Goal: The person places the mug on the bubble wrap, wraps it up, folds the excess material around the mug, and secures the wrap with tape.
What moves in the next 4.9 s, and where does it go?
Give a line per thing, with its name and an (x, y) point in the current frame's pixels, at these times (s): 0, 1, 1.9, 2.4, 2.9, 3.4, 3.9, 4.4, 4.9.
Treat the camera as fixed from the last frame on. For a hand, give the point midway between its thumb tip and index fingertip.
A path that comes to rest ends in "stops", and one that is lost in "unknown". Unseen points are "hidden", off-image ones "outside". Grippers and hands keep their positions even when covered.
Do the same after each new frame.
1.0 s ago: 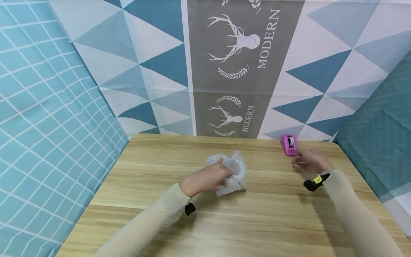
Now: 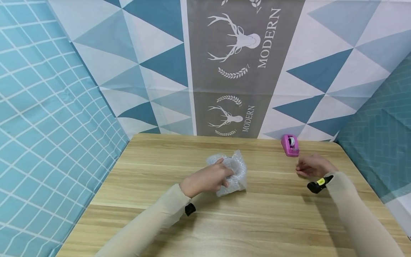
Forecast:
right hand: (296, 165) (292, 152) (294, 149) (296, 149) (295, 149) (296, 147) (293, 151) (290, 153) (290, 153)

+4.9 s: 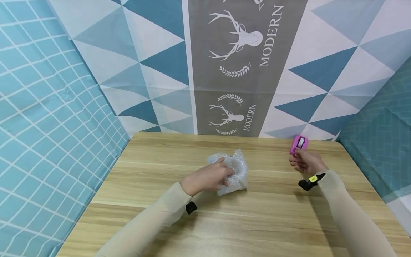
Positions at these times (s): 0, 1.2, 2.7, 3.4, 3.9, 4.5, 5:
right hand: (291, 153) (287, 160) (264, 162) (248, 167) (236, 177) (231, 179) (232, 180)

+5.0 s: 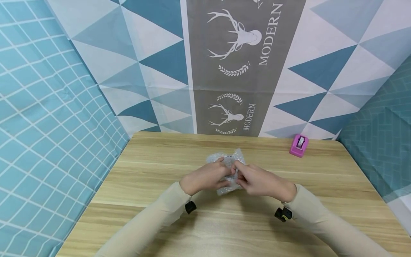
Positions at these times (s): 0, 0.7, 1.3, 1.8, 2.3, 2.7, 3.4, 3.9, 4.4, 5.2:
right hand: (232, 180) (230, 182) (230, 181) (236, 179) (240, 178) (242, 176) (237, 174) (236, 173) (240, 173) (240, 176)

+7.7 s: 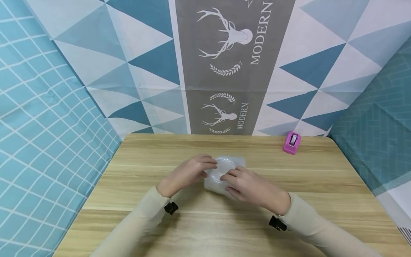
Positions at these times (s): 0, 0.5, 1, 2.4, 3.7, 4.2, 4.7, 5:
bubble-wrapped mug: (222, 172) (227, 175) (227, 175) (225, 174) (227, 174) (230, 174) stops
left hand: (208, 173) (219, 183) (219, 183) (217, 185) (226, 182) stops
right hand: (221, 186) (237, 167) (233, 171) (228, 182) (232, 178) (252, 165) (265, 157) (272, 157)

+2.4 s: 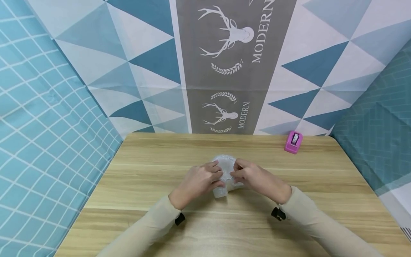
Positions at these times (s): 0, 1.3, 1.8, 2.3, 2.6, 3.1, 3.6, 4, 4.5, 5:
left hand: (218, 184) (227, 182) stops
right hand: (229, 181) (234, 177) (253, 164) (266, 156) (274, 156) (282, 150) (288, 147) stops

